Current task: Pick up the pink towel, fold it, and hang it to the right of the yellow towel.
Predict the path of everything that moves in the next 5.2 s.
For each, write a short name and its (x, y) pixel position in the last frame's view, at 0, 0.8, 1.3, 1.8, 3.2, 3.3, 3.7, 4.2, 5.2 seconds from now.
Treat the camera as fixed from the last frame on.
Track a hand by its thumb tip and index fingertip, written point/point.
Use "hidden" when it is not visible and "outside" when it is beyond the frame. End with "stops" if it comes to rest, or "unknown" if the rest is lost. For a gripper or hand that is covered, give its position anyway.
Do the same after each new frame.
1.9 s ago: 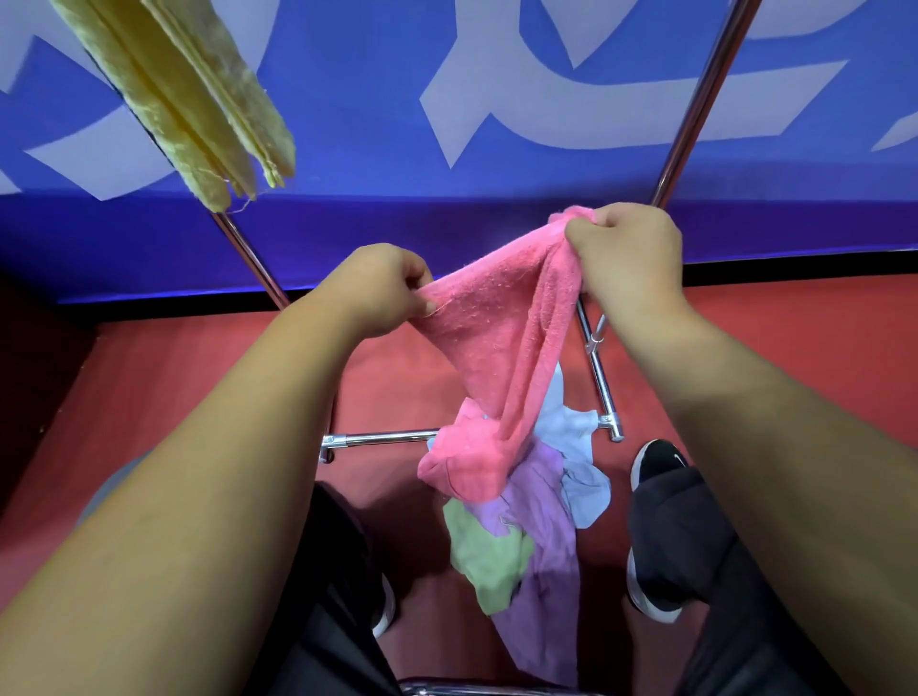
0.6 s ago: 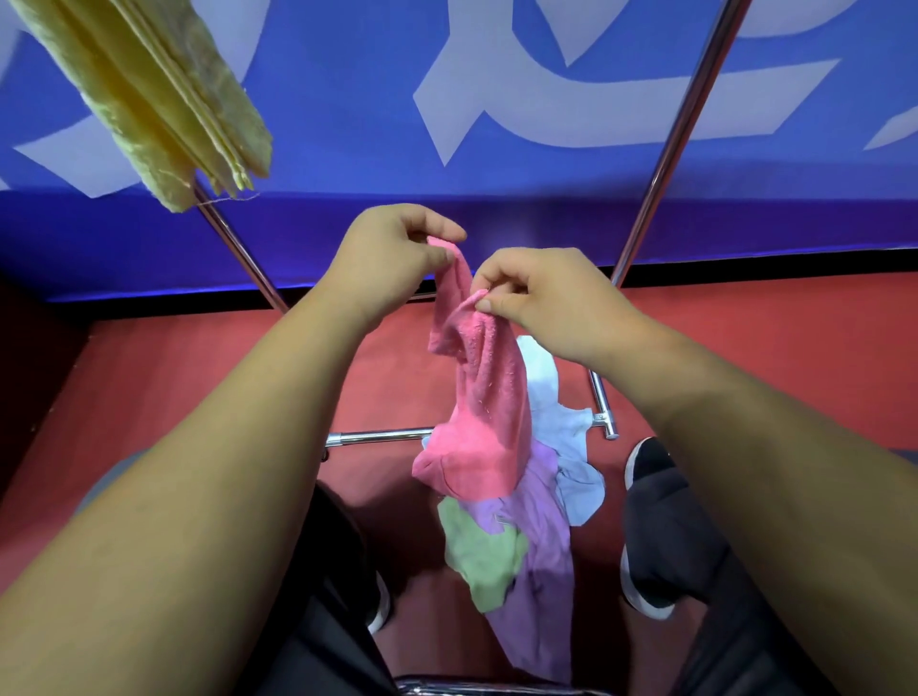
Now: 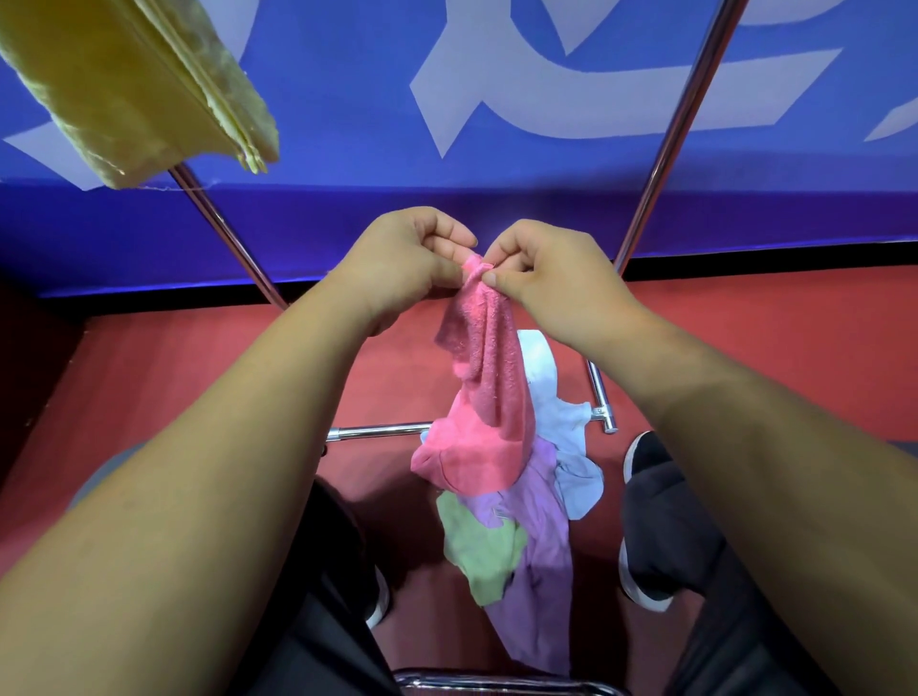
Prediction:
pink towel: (488, 385) (481, 381) (474, 378) (488, 364) (505, 182) (512, 171) (520, 168) (503, 216) (499, 228)
left hand: (461, 289)/(466, 256) (469, 276)/(482, 252) (474, 248)/(467, 248) (473, 256)/(480, 241) (399, 63)/(386, 41) (398, 59)/(385, 33) (373, 43)/(358, 21) (383, 42)/(377, 31) (377, 61)/(390, 68)
right hand: (492, 279)/(492, 272) (487, 269)/(513, 283) (492, 250)/(479, 268) (512, 274)/(515, 295) (584, 86)/(580, 53) (596, 68)/(590, 35) outside outside (610, 43)/(591, 106)

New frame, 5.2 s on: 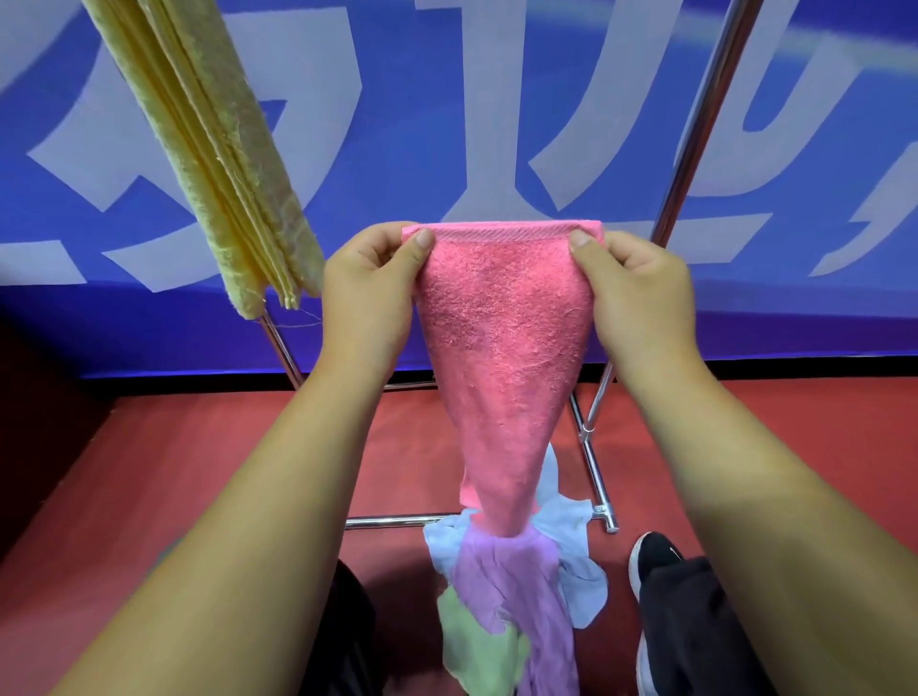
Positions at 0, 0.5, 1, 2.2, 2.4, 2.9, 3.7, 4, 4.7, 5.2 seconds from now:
pink towel: (506, 352) (507, 353) (506, 370) (527, 368) (527, 363) (534, 313) (572, 303) (578, 301) (607, 279) (548, 321)
left hand: (424, 240)/(433, 246) (427, 229)/(432, 234) (438, 242)/(446, 250) (516, 294)/(521, 251) (502, 268)/(510, 245) (493, 156)/(507, 138) outside (552, 44)/outside (562, 169)/(537, 170) (528, 320)/(542, 319)
right hand: (583, 237)/(572, 272) (594, 221)/(587, 266) (565, 242)/(582, 302) (530, 256)/(539, 237) (534, 254)/(532, 243) (545, 148)/(539, 121) outside outside outside (580, 45)/(577, 39)

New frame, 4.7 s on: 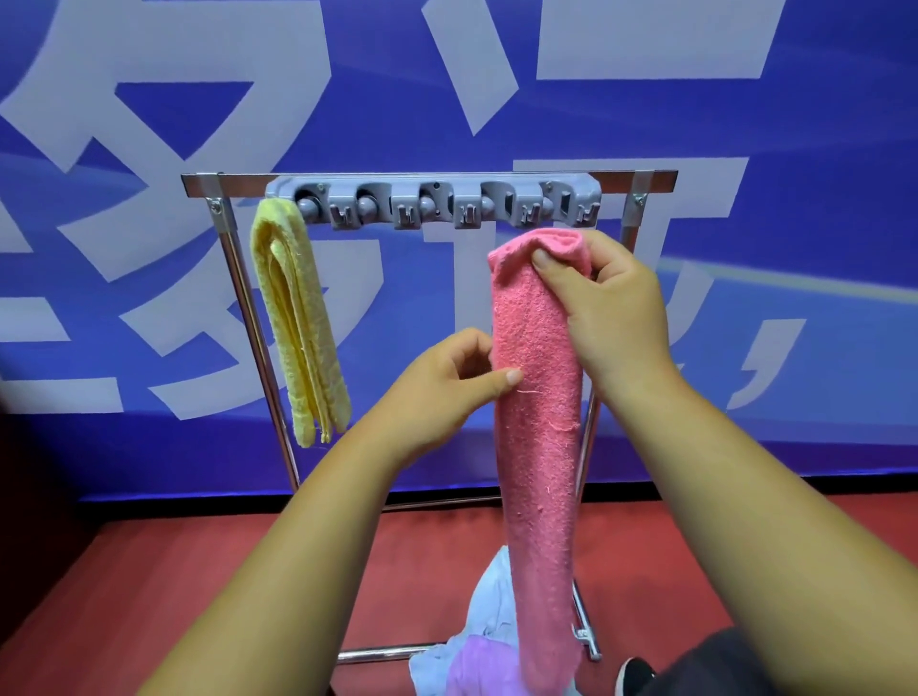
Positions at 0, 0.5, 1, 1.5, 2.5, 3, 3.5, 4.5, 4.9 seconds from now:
pink towel: (539, 438) (514, 456) (490, 514) (491, 487) (505, 498) (512, 480) (503, 491) (518, 486) (525, 484)
left hand: (514, 378)/(502, 376) (502, 455)/(511, 453) (477, 460)/(492, 458) (470, 456)/(477, 430) (497, 496)/(482, 480) (496, 478)/(488, 474) (483, 475)/(475, 474) (511, 489)/(505, 473) (512, 494)/(515, 483)
right hand: (542, 254)/(537, 247) (523, 306)/(521, 303) (522, 448)/(507, 498) (489, 461)/(484, 439) (516, 429)/(507, 431) (529, 422)/(521, 424) (519, 434)/(514, 424) (537, 421)/(530, 411) (538, 425)/(530, 415)

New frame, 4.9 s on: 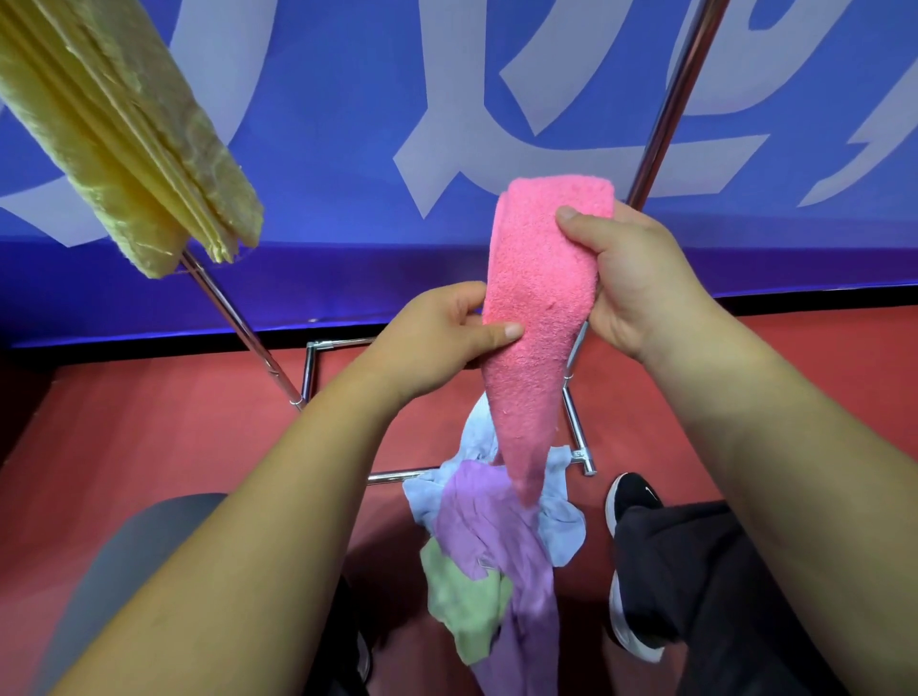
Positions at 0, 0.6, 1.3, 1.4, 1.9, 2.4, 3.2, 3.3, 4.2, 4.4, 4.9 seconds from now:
pink towel: (535, 316) (496, 369) (493, 330) (494, 331) (514, 347) (498, 324) (500, 252) (498, 245) (458, 262) (462, 246) (385, 159)
left hand: (515, 332)/(520, 315) (491, 296)/(502, 287) (473, 289)/(477, 272) (480, 288)/(480, 275) (494, 342)/(506, 318) (491, 298)/(493, 279) (483, 300)/(475, 269) (468, 281)/(470, 258) (391, 274)/(390, 272) (336, 205)/(347, 181) outside
right hand: (561, 222)/(548, 208) (533, 256)/(526, 242) (507, 273)/(493, 231) (514, 272)/(501, 227) (536, 244)/(538, 194) (519, 259)/(524, 199) (537, 267)/(524, 207) (541, 269)/(527, 207) (510, 279)/(511, 279) (499, 159)/(500, 163) outside

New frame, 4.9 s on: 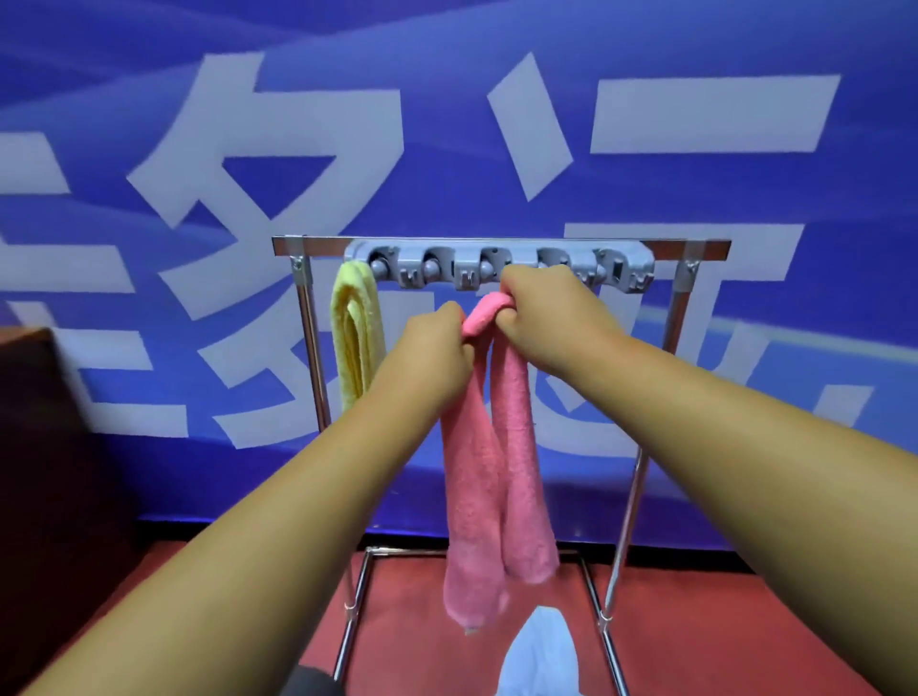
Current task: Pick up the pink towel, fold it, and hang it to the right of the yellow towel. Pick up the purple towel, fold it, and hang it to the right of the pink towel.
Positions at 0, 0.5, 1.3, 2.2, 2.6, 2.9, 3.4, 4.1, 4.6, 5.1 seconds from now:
pink towel: (491, 445) (449, 354) (409, 376) (428, 345) (417, 358) (416, 364) (417, 382) stops
left hand: (460, 337)/(455, 336) (375, 238)/(379, 224) (391, 332)/(386, 328) (409, 454)/(410, 460) (431, 480)/(423, 476) (424, 503)/(414, 489) (423, 500)/(427, 503) (459, 558)/(465, 562) (493, 664)/(499, 672) outside
right hand: (511, 304)/(510, 304) (459, 242)/(462, 232) (423, 330)/(428, 332) (467, 445)/(471, 432) (434, 470)/(438, 459) (443, 484)/(439, 466) (455, 496)/(448, 480) (503, 540)/(490, 541) (547, 649)/(539, 652) outside

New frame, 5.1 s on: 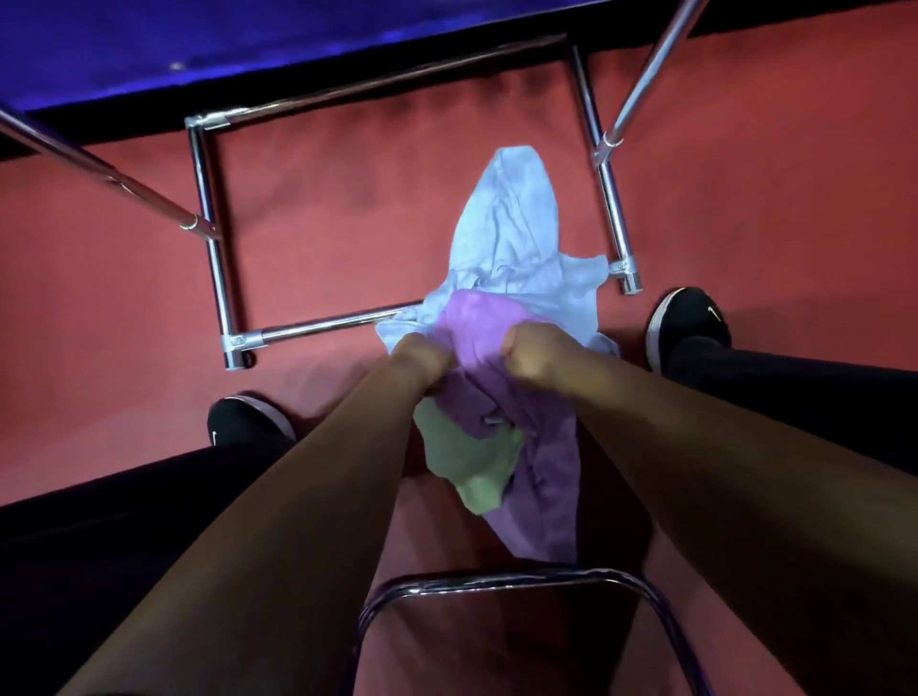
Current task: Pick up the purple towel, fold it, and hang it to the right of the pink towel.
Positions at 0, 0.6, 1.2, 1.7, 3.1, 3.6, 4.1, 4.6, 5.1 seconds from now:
purple towel: (514, 402) (492, 428) (472, 403) (479, 422) hidden hidden hidden hidden hidden
left hand: (452, 359)/(441, 368) (455, 306)/(450, 314) (445, 372)/(414, 342) (433, 346)/(444, 352) unknown
right hand: (508, 363)/(501, 364) (479, 383)/(486, 381) (538, 330)/(547, 304) (467, 364)/(469, 355) (340, 86)/(449, 131) outside outside outside outside/(476, 31)

